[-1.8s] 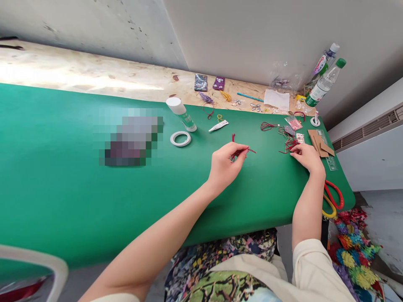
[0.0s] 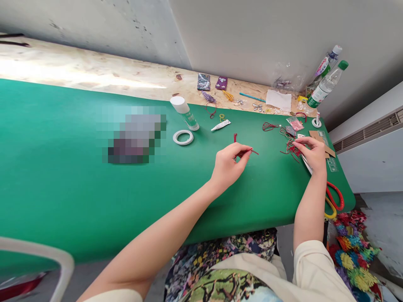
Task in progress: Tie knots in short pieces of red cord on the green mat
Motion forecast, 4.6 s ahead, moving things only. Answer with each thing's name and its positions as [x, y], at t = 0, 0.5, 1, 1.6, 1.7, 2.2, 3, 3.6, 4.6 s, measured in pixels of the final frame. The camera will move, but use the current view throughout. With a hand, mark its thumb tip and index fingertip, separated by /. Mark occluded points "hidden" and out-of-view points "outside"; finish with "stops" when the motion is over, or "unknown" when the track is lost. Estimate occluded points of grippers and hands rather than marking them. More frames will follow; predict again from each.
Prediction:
short red cord piece: [251, 150] [251, 148] [251, 150] [249, 148] [249, 147] [249, 147] [248, 147] [249, 147] [241, 138]
tangled bunch of red cords: [293, 149] [296, 149] [296, 149] [290, 151] [291, 151] [318, 132] [294, 143] [295, 146] hidden
left hand: [249, 151]/[252, 153] [250, 151]/[254, 152] [250, 151]/[254, 152] [248, 149]/[253, 150] [248, 149]/[252, 150] [247, 148]/[251, 149] [247, 148]/[250, 149] [247, 148]/[251, 149] [239, 140]/[244, 139]

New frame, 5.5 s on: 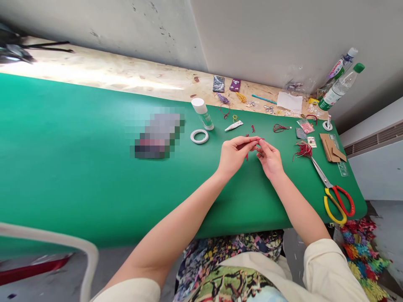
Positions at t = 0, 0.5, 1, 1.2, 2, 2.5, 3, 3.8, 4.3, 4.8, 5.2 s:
short red cord piece: [252, 143] [258, 147] [248, 149] [247, 150] [258, 153] [258, 148] [249, 155] [258, 154] stops
thin red cord strands: [260, 141] [265, 143] [261, 139] [261, 140] [284, 134] [277, 150] [262, 148] [259, 146] [260, 149] [289, 143] [270, 143]
left hand: [259, 142]/[258, 139] [264, 145]/[261, 143] [253, 135]/[248, 137] [253, 136]/[245, 140] [255, 137]/[248, 142] [257, 144]/[251, 136] [260, 144]/[250, 137] [263, 149]/[253, 141] [260, 152]/[258, 143] [262, 149]/[251, 139] [262, 149]/[258, 138]
right hand: [258, 140]/[257, 140] [266, 139]/[268, 141] [275, 139]/[278, 139] [276, 138]/[279, 139] [299, 128]/[300, 135] [283, 137]/[283, 141] [263, 149]/[269, 152] [262, 149]/[256, 147] [263, 148]/[259, 151] [297, 133]/[294, 135] [275, 142]/[273, 142]

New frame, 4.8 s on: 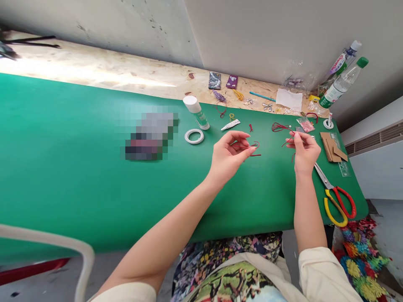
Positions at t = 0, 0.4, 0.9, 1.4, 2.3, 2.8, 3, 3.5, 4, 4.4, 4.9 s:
thin red cord strands: [288, 143] [268, 143] [263, 157] [262, 153] [262, 160] [256, 171] [258, 166] [256, 157] [254, 152] [261, 158] [260, 156]
left hand: [259, 149]/[248, 139] [260, 150]/[255, 138] [262, 155]/[259, 154] [255, 153]/[262, 154] [262, 160]/[258, 160] [258, 169]/[253, 167] [259, 164]/[253, 164] [256, 154]/[252, 154] [254, 150]/[251, 149] [262, 158]/[257, 157] [264, 157]/[259, 155]
right hand: [296, 132]/[293, 134] [273, 142]/[271, 142] [268, 148]/[266, 151] [263, 148]/[261, 152] [265, 150]/[262, 154] [279, 140]/[278, 146] [283, 138]/[286, 147] [276, 140]/[280, 136] [290, 151]/[288, 151] [306, 250]/[309, 256] [315, 244]/[329, 265]

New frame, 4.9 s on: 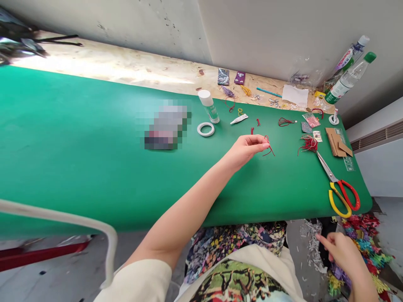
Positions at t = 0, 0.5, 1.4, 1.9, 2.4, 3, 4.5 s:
thin red cord strands: [268, 147] [265, 146] [272, 130] [266, 137] [263, 136] [264, 143] [268, 144]
left hand: [272, 148]/[267, 146] [267, 143]/[267, 145] [263, 127]/[257, 141] [266, 136]/[258, 137] [265, 134]/[258, 131] [266, 137]/[260, 131] [269, 144]/[266, 136]
right hand: [318, 235]/[332, 254] [258, 138]/[261, 141] [272, 129]/[271, 131] [264, 136]/[265, 135] [268, 132]/[270, 136] [265, 137]/[264, 138] [270, 134]/[272, 136]

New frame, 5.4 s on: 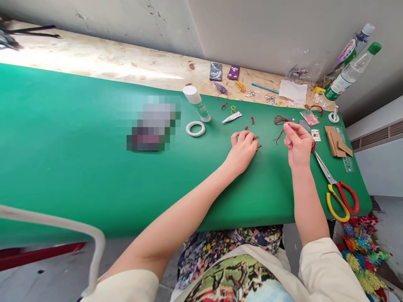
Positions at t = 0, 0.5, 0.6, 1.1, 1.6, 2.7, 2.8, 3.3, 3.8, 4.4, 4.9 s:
short red cord piece: [259, 147] [255, 135] [254, 134] [253, 135] [258, 143] [269, 143] [270, 144] [258, 151] stops
tangled bunch of red cords: [313, 146] [313, 146] [313, 146] [313, 146] [313, 146] [313, 146] [313, 146] [313, 146] [313, 146] [303, 148] [285, 151]
thin red cord strands: [280, 134] [273, 139] [270, 140] [258, 144] [262, 147] [271, 141] [271, 142] [258, 151] [256, 157] stops
left hand: [255, 146]/[258, 151] [254, 136]/[248, 124] [254, 134]/[245, 123] [257, 135]/[246, 124] [264, 140]/[252, 130] [266, 152]/[266, 145] [264, 155]/[266, 151] [266, 145]/[265, 137] [270, 151]/[263, 149] stops
right hand: [283, 125]/[286, 125] [275, 128]/[278, 130] [270, 132]/[272, 134] [260, 137]/[260, 137] [259, 137]/[260, 137] [272, 129]/[273, 132] [273, 129]/[274, 132] [260, 141]/[261, 142] [261, 139]/[260, 142] [305, 139]/[303, 140] [308, 134]/[310, 129]

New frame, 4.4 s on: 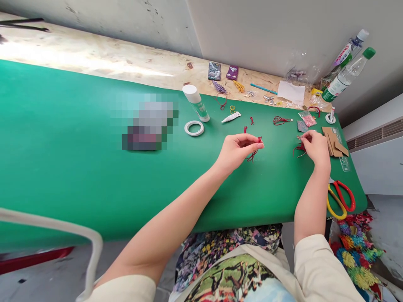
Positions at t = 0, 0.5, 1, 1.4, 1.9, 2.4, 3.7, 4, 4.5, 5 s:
short red cord piece: [256, 150] [256, 152] [255, 152] [254, 151] [255, 152] [254, 149] [258, 150] [258, 150] [260, 159] [261, 155]
tangled bunch of red cords: [301, 148] [284, 151] [278, 156] [281, 147] [296, 142] stops
thin red cord strands: [255, 152] [255, 154] [255, 153] [254, 153] [254, 153] [253, 151] [257, 152] [257, 152] [259, 162] [260, 158]
short red cord strand: hidden hidden hidden [283, 136] [297, 134] [275, 147] [260, 145] [260, 146] [261, 156] [262, 153]
left hand: [268, 147]/[261, 144] [269, 149]/[261, 146] [268, 148]/[260, 146] [267, 146]/[258, 144] [267, 148]/[258, 144] [266, 145]/[258, 141] [267, 146]/[260, 148] [267, 146]/[261, 149] [270, 158]/[263, 160] [270, 150]/[264, 154]
right hand: [303, 139]/[301, 140] [305, 135]/[308, 129] [281, 144]/[279, 144] [284, 131]/[285, 134] [299, 132]/[299, 126] [275, 142]/[275, 133] [260, 143]/[259, 140] [259, 146]/[258, 141] [261, 159]/[258, 151] [261, 146]/[269, 149]

